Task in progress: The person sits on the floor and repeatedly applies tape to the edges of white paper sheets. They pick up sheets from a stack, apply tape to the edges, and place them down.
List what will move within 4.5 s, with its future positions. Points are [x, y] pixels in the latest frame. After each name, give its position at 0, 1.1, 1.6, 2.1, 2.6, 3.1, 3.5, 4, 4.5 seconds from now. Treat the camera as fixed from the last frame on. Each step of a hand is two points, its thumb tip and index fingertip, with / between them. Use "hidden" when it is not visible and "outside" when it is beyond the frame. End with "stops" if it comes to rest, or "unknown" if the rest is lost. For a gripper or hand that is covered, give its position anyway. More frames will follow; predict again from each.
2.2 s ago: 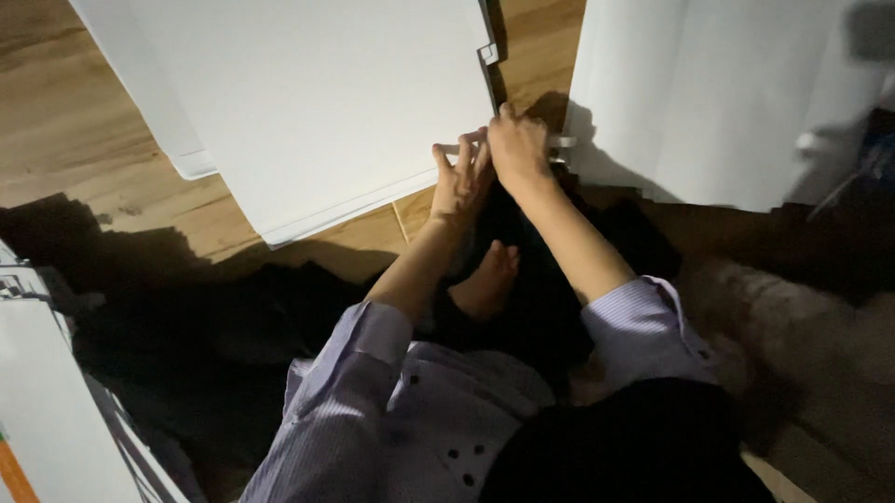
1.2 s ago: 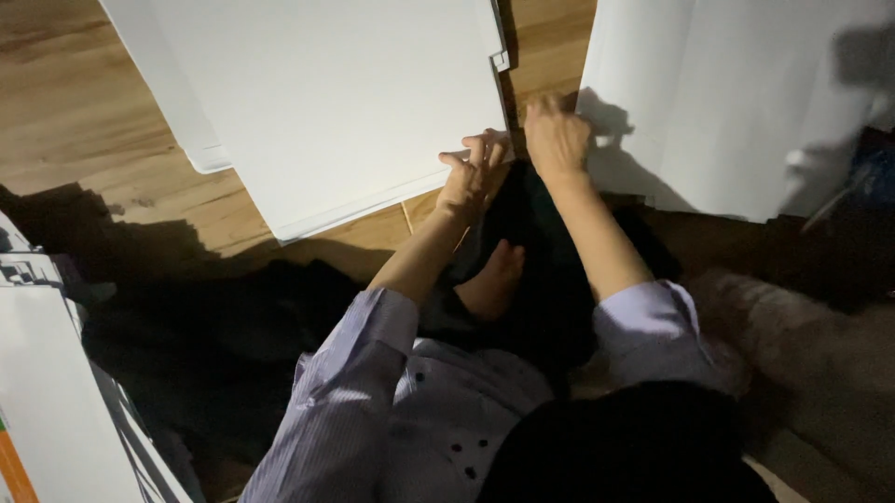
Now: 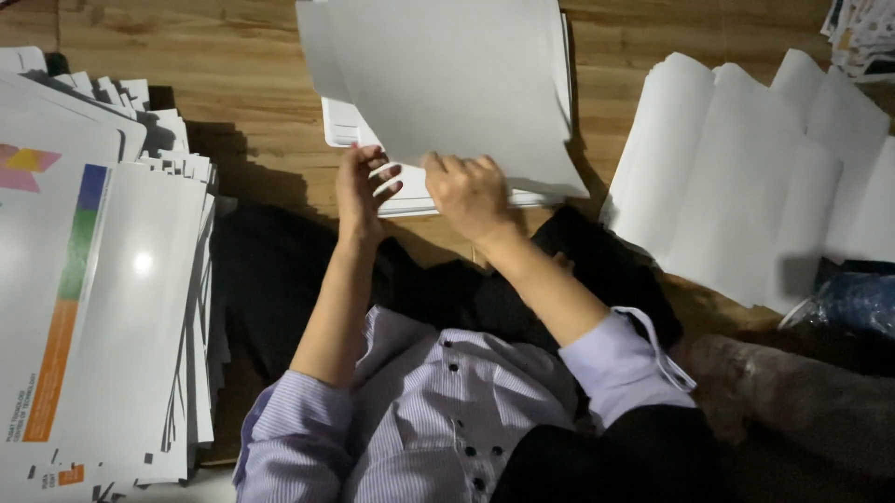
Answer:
roll of white tape: hidden [425, 219] [398, 226] [399, 228] [399, 229] [541, 204] [596, 203] [588, 208] [583, 211]
white die-cut sheet with printed side: [447, 77] hidden [89, 295] stops
right hand: [433, 172]/[432, 169] [399, 194]/[400, 191] [382, 194]/[386, 193] [394, 183]/[397, 190] [386, 194]/[393, 196] [513, 184]/[524, 184] [572, 184]/[576, 186] [569, 182]/[570, 182] [565, 183]/[568, 182]

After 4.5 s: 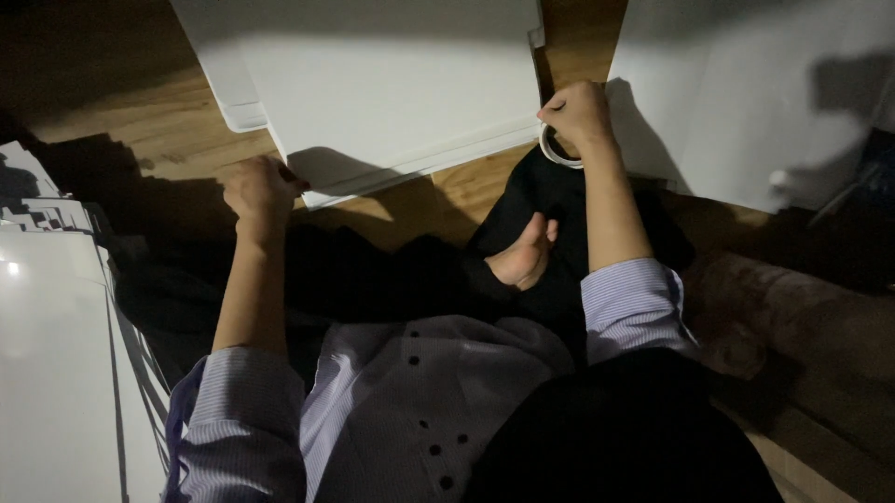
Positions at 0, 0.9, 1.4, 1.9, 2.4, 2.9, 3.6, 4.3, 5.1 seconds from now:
roll of white tape: [564, 145] [549, 143] [548, 146] [555, 146] [589, 139] [538, 175] [526, 178] [459, 175] [441, 201]
white die-cut sheet with printed side: [385, 70] [385, 70] [385, 70] [385, 70] [367, 21] [364, 1] [359, 27] [372, 1] [361, 4]
left hand: [309, 189]/[293, 184] [339, 173]/[334, 115] [359, 205]/[294, 180] [518, 155]/[531, 121] [514, 141]/[522, 118] [344, 154]/[270, 128] [307, 157]/[290, 155] [336, 152]/[330, 164] [331, 165]/[334, 163]
right hand: [537, 113]/[540, 111] [531, 113]/[538, 117] [539, 110]/[536, 109] [538, 115]/[535, 112] [537, 115]/[539, 107] [458, 146]/[491, 107] [458, 169]/[478, 119] [389, 174]/[376, 151] [357, 202]/[372, 193]

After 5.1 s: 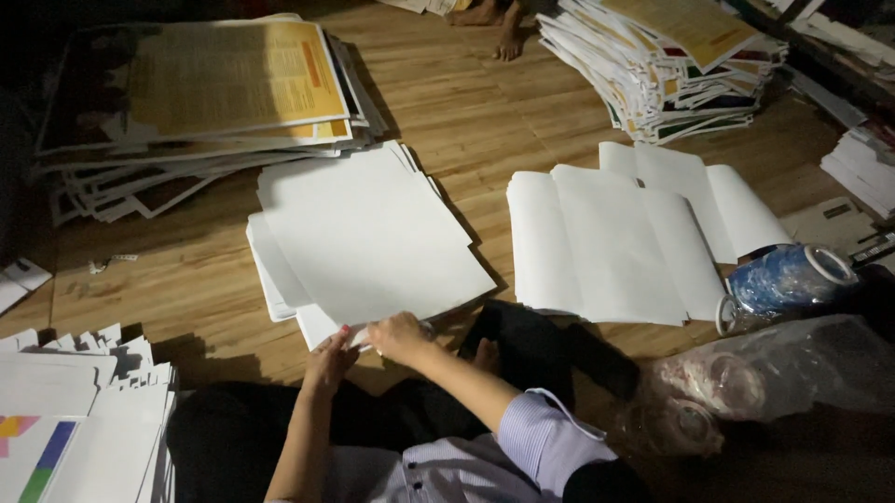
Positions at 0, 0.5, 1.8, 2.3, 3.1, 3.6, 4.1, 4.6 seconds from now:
roll of white tape: [421, 333] [401, 348] [383, 341] [399, 332] [422, 319] [407, 332] [413, 252] [454, 289]
white die-cut sheet with printed side: [366, 238] [367, 232] [361, 229] [361, 233] [361, 230] [358, 232] [333, 184] [257, 279]
left hand: [348, 329]/[349, 334] [351, 328]/[356, 333] [341, 317]/[346, 327] [347, 327]/[341, 345] [331, 320]/[341, 331] [344, 345]/[343, 347] [361, 309]/[374, 328] [125, 358]/[138, 354]
right hand: [365, 339]/[375, 334] [365, 332]/[372, 324] [361, 330]/[359, 327] [381, 335]/[373, 323] [382, 324]/[379, 323] [378, 328]/[388, 324] [390, 200]/[397, 195] [453, 225]/[441, 246]

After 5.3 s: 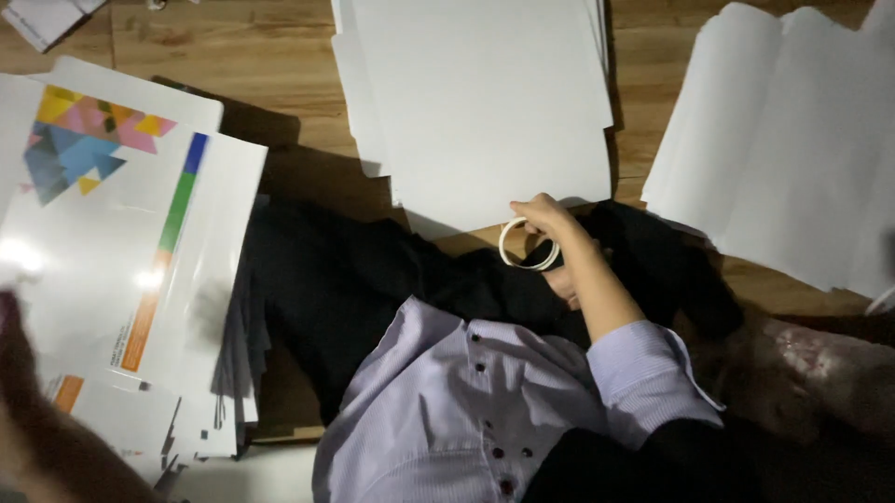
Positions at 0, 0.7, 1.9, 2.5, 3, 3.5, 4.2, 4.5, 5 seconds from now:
roll of white tape: [529, 245] [560, 188] [456, 196] [432, 205] [424, 200] [422, 198] [423, 193] [443, 190] [478, 187]
white die-cut sheet with printed side: [232, 138] [143, 181] stops
right hand: [512, 205]/[522, 225] [597, 174]/[593, 177] [441, 171]/[440, 167] [411, 170]/[411, 165] [411, 168]/[412, 166] [409, 166]/[411, 165] [407, 168]/[409, 166] [405, 169]/[409, 167] [411, 159]/[423, 135]

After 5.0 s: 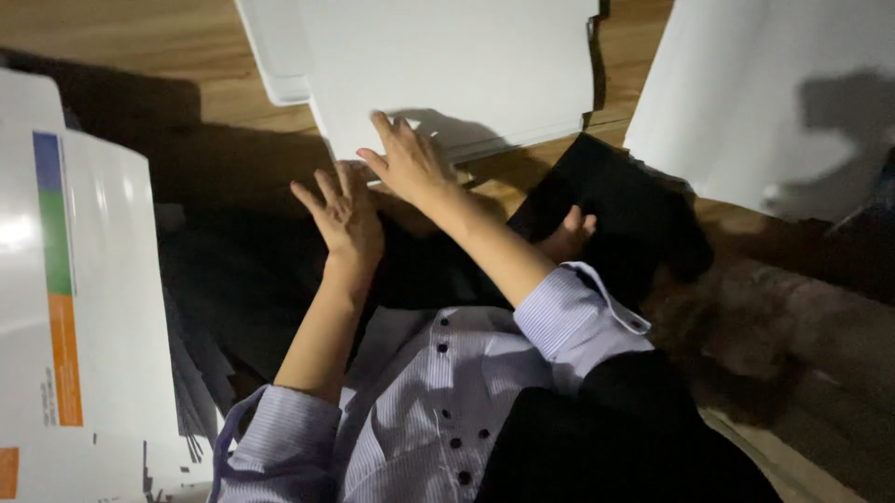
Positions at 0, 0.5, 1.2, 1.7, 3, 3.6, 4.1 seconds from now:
roll of white tape: [450, 177] [580, 146] [548, 177] [541, 170] [524, 176] [544, 193] [557, 174]
white die-cut sheet with printed side: [441, 63] [441, 63] outside outside [393, 14] [400, 28] [393, 36]
left hand: [358, 202]/[354, 171] [358, 193]/[355, 167] [359, 189]/[344, 169] [361, 207]/[353, 167] [320, 152]/[302, 142] [331, 123]/[320, 116] [314, 119]/[311, 123]
right hand: [364, 152]/[374, 118] [551, 100]/[563, 112] [570, 112]/[604, 102] [556, 112]/[588, 95] [527, 127]/[562, 96] [529, 173]/[537, 169] [532, 158]/[546, 158]

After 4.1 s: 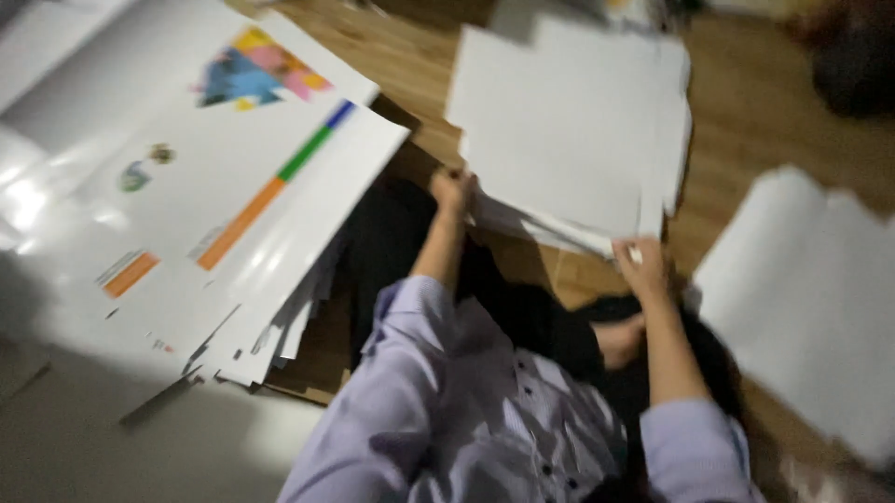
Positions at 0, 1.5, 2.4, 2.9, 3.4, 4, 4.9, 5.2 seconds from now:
roll of white tape: [632, 263] [665, 247] [655, 254] [649, 257] [669, 249] [663, 259] stops
white die-cut sheet with printed side: [552, 140] [572, 157] [554, 156] [551, 158] [555, 152] [555, 169] stops
left hand: [471, 169]/[465, 172] [476, 195]/[469, 190] [460, 197]/[454, 193] stops
right hand: [618, 242]/[626, 251] [644, 229]/[653, 234] [648, 229]/[648, 228] [643, 230]/[645, 230] [644, 226]/[656, 225] [645, 229]/[654, 231] stops

